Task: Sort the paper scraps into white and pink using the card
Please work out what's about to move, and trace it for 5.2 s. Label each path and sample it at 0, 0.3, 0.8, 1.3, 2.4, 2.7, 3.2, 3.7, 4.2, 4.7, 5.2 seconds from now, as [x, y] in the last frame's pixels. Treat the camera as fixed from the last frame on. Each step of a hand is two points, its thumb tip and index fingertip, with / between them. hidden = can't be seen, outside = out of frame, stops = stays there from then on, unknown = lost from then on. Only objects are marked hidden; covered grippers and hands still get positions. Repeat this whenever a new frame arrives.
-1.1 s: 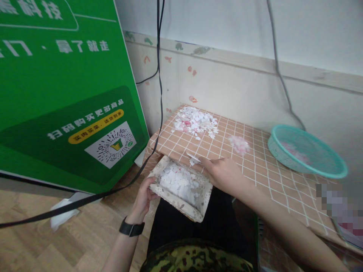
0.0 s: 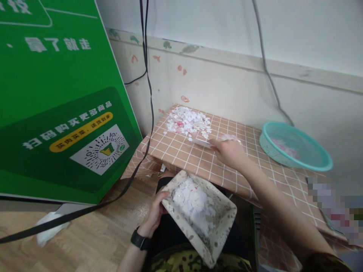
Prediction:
white card: [202, 143] [201, 144] [200, 141] [200, 140] [195, 138] [195, 140] [193, 138] [191, 135] [192, 140] [189, 135] [185, 140]
right hand: [215, 146]/[212, 145] [214, 146]/[211, 146] [212, 145]/[209, 144] [213, 145]/[210, 145] [207, 143]/[202, 138] [207, 143]/[204, 141] [202, 140]/[199, 136] [203, 136]/[200, 133] [203, 141]/[200, 139] [200, 136]/[196, 133] [200, 139]/[195, 139]

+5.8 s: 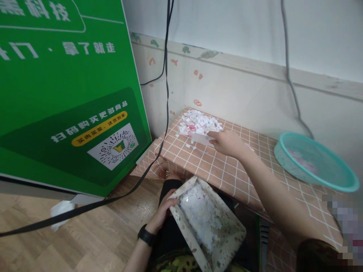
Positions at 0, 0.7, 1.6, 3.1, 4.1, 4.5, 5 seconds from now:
white card: [202, 139] [203, 139] [198, 136] [197, 149] [196, 154] [185, 160] [203, 144]
fabric-lined wicker basket: [207, 222] [204, 215] [203, 215] [180, 188] stops
left hand: [176, 200]/[182, 194] [175, 197]/[179, 189] [174, 197]/[178, 189] [155, 174]/[158, 176] stops
right hand: [213, 140]/[209, 138] [215, 141]/[210, 140] [212, 138]/[207, 137] [210, 154]/[204, 150] [209, 166]/[202, 157] [204, 172]/[193, 163] [215, 150]/[209, 144]

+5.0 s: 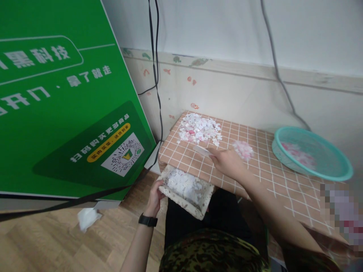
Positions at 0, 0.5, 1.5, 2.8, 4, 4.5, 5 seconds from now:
white card: [202, 150] [203, 143] [193, 139] [196, 145] [193, 155] [217, 160] [254, 146]
fabric-lined wicker basket: [186, 190] [192, 197] [203, 205] [202, 205] [201, 205] [198, 203] [198, 204]
left hand: [163, 180]/[165, 181] [168, 188]/[170, 185] [178, 193]/[179, 187] stops
right hand: [213, 155]/[208, 149] [212, 147]/[209, 143] [204, 141]/[200, 139] [207, 143]/[202, 143] [200, 157]/[197, 150] [221, 161]/[219, 157] [259, 147]/[257, 142]

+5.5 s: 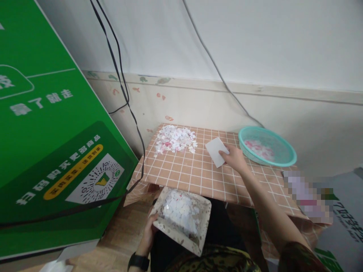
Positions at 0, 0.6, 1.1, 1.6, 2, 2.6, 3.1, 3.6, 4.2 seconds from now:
white card: [217, 152] [199, 149] [196, 150] [193, 153] [201, 155] [198, 156] [201, 157] [200, 157] [198, 156]
fabric-lined wicker basket: [181, 218] [181, 218] [182, 218] [184, 218] [186, 218] [195, 225] [201, 231] [196, 226] [197, 226]
right hand: [220, 151]/[220, 144] [204, 148]/[202, 141] [202, 152]/[197, 145] [198, 154]/[198, 156] [205, 152]/[209, 157] [202, 156]/[209, 160] [204, 156]/[207, 158] [205, 155]/[204, 155] [202, 155]/[201, 155]

